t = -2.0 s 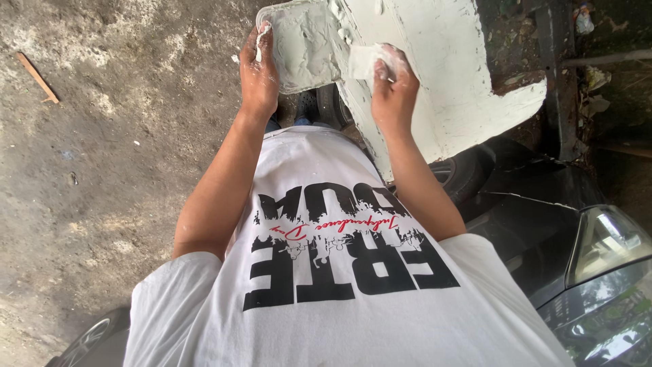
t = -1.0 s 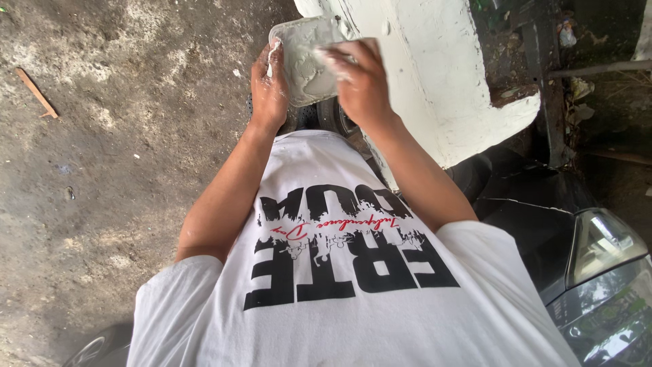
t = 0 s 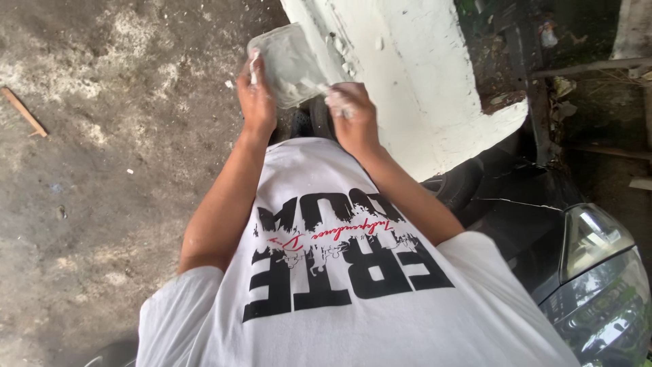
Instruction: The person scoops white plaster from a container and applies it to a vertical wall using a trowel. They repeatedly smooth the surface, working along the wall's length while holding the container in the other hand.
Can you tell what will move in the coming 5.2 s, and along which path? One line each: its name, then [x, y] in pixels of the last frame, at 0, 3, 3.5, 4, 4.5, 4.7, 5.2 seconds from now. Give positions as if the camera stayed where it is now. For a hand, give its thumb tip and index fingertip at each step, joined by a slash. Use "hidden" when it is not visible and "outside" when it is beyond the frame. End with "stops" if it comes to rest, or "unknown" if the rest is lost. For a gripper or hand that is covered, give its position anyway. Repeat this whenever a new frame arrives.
square plastic plaster tray: [288, 65] [279, 115] [288, 99] [289, 109] [302, 110] [314, 121] [337, 148]
small flat plaster scraper: [324, 91] hidden [394, 109] [409, 144] [422, 176] [404, 142] [417, 181]
left hand: [258, 59]/[265, 52] [249, 117]/[254, 108] [257, 101]/[264, 91] [257, 110]/[262, 101] [276, 102]/[281, 91] [289, 114]/[295, 107] [314, 139]/[319, 132]
right hand: [337, 99]/[333, 93] [366, 73]/[344, 64] [391, 113]/[377, 101] [370, 96]/[349, 83] [419, 183]/[403, 169] [399, 149]/[388, 136] [416, 193]/[402, 183]

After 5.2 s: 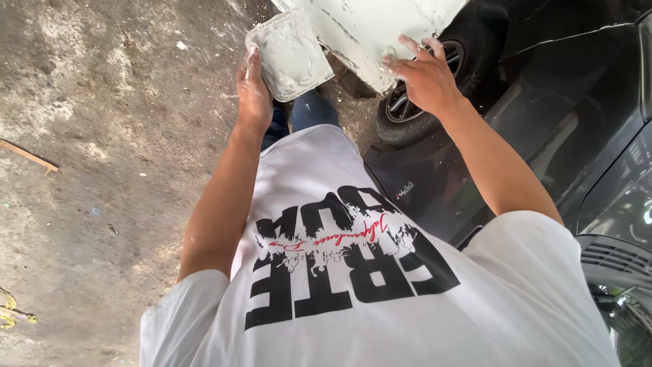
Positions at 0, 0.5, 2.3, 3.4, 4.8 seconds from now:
square plastic plaster tray: [289, 55] [308, 53] [250, 40] [205, 26] [220, 34]
small flat plaster scraper: [405, 55] [358, 15] hidden hidden outside
left hand: [253, 53]/[262, 44] [276, 62]/[274, 49] [218, 60]/[223, 49] [170, 46]/[184, 43] [182, 52]/[191, 44]
right hand: [409, 72]/[388, 66] [367, 23]/[344, 19] outside outside outside

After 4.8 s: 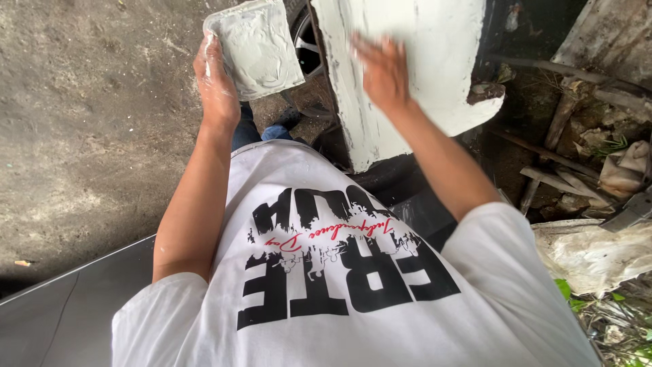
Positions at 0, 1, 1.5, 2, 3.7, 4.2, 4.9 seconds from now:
square plastic plaster tray: [257, 49] [263, 83] [250, 66] [264, 79] [290, 138] [281, 152] [327, 161]
small flat plaster scraper: [369, 46] hidden hidden [381, 87] [385, 155] [384, 173] [384, 203]
left hand: [211, 43]/[215, 30] [223, 86]/[228, 69] [208, 63]/[224, 49] [219, 71]/[225, 54] [259, 145]/[263, 123] [258, 161]/[252, 127] [302, 171]/[305, 147]

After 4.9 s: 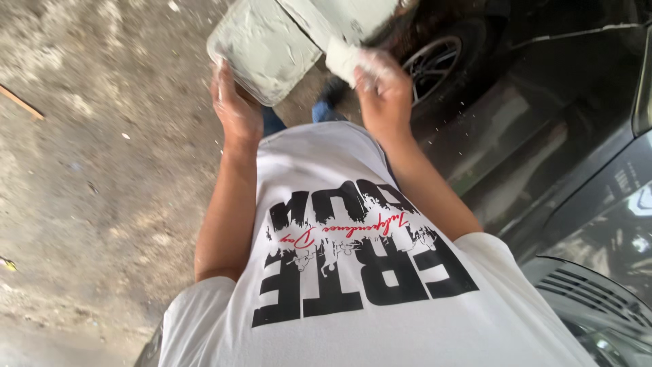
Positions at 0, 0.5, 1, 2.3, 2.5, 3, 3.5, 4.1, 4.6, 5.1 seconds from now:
square plastic plaster tray: [265, 49] [125, 3] outside outside outside outside outside outside outside outside
small flat plaster scraper: [346, 61] [175, 24] [34, 18] outside outside outside outside outside outside outside
left hand: [223, 65]/[232, 43] [88, 29]/[107, 7] [11, 36]/[17, 11] outside outside outside outside outside outside outside
right hand: [359, 70]/[358, 54] [188, 38]/[188, 21] [38, 24]/[23, 3] outside outside outside outside outside outside outside

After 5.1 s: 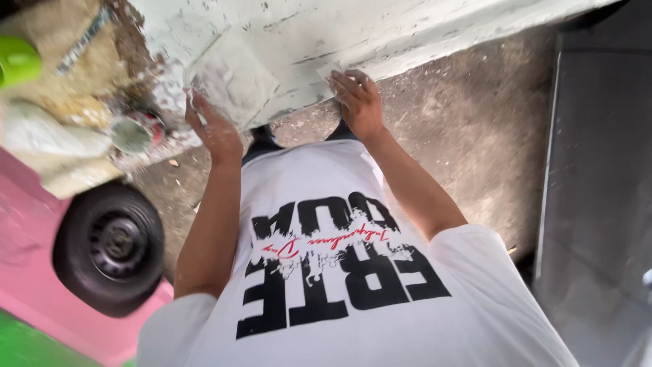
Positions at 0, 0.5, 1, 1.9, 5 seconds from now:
square plastic plaster tray: [232, 82] [212, 95] [213, 109] [118, 120] [156, 79]
small flat plaster scraper: [334, 75] [356, 78] [335, 74] [265, 101] hidden
left hand: [208, 104]/[191, 89] [182, 121]/[169, 102] [178, 126]/[164, 109] [121, 148]/[55, 144] [90, 89]/[106, 66]
right hand: [339, 88]/[334, 82] [365, 91]/[351, 82] [331, 81]/[335, 72] [269, 105]/[271, 95] unknown

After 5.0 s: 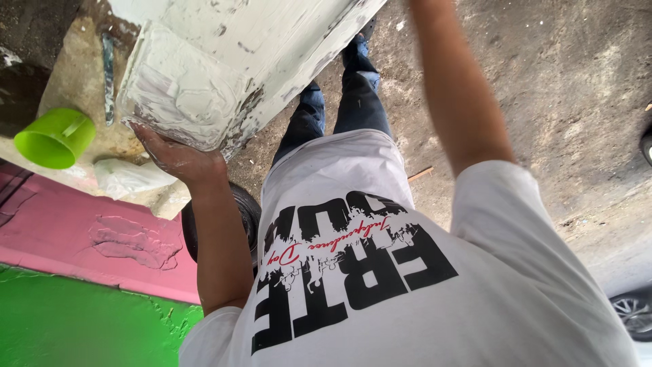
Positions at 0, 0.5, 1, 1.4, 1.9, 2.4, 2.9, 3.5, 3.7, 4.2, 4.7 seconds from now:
square plastic plaster tray: [185, 88] [221, 45] [258, 11] outside outside outside outside outside outside outside outside
small flat plaster scraper: hidden hidden outside outside outside outside outside [467, 12] outside outside outside
left hand: [138, 129]/[139, 96] [172, 87]/[175, 53] [211, 55]/[207, 26] [237, 12]/outside outside outside outside outside outside outside outside

